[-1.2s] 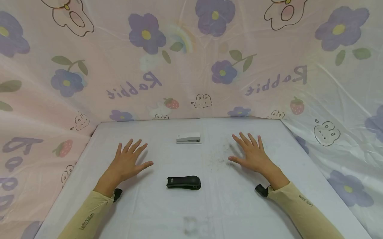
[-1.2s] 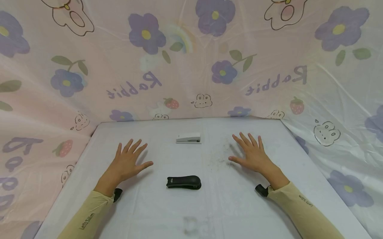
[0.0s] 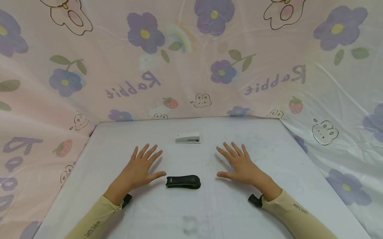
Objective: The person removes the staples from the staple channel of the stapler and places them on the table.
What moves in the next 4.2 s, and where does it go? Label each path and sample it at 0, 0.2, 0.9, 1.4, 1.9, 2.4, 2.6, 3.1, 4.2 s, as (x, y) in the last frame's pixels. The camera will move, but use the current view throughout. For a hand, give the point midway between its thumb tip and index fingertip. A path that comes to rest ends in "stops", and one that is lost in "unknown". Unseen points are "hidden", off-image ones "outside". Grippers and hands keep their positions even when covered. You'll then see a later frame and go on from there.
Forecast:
left hand: (164, 163) (169, 166) (184, 174) (191, 179) (194, 182) (194, 183) (194, 183) (194, 183) (181, 174)

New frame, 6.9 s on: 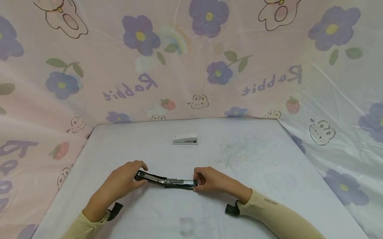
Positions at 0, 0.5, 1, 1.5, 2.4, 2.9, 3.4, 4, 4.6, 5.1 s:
silver strip of staples: (188, 183) (188, 183) (188, 183) (188, 183) (188, 182) (188, 182) (187, 182) (185, 181) (183, 195) (182, 198)
left hand: (149, 178) (174, 185) (179, 186) (180, 186) (184, 186) (185, 186) (187, 183) (183, 183) (182, 196) (178, 199)

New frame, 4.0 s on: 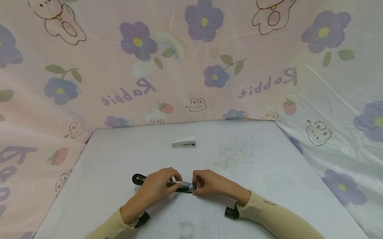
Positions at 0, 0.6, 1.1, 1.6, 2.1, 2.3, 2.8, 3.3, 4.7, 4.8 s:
silver strip of staples: (184, 184) (181, 198) (180, 201) stops
left hand: (182, 185) (181, 199) (177, 201) (176, 204) (177, 201) (178, 191) (186, 160) (190, 142) stops
right hand: (195, 192) (196, 191) (196, 191) (195, 191) (196, 190) (198, 181) (200, 156) (200, 146) (196, 146) (196, 145)

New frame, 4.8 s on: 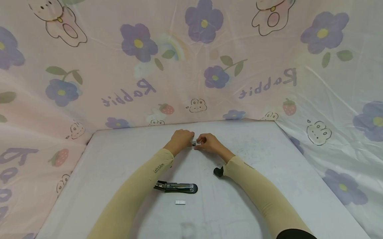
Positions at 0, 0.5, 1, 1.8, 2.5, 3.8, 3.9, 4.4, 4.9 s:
white stapler: (188, 143) (189, 143) (185, 142) (182, 142) stops
left hand: (193, 143) (194, 141) (188, 136) (175, 133) (163, 137) (185, 143) (186, 144) stops

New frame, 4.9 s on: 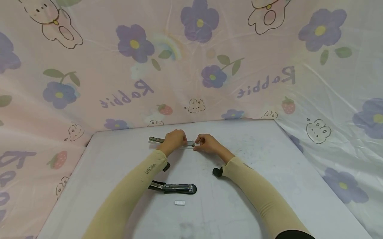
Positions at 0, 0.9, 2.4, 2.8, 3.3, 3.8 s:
silver strip of staples: (190, 143) (189, 143) (185, 147) (184, 153) stops
left hand: (187, 144) (188, 143) (184, 147) (184, 153) (182, 155) (182, 156)

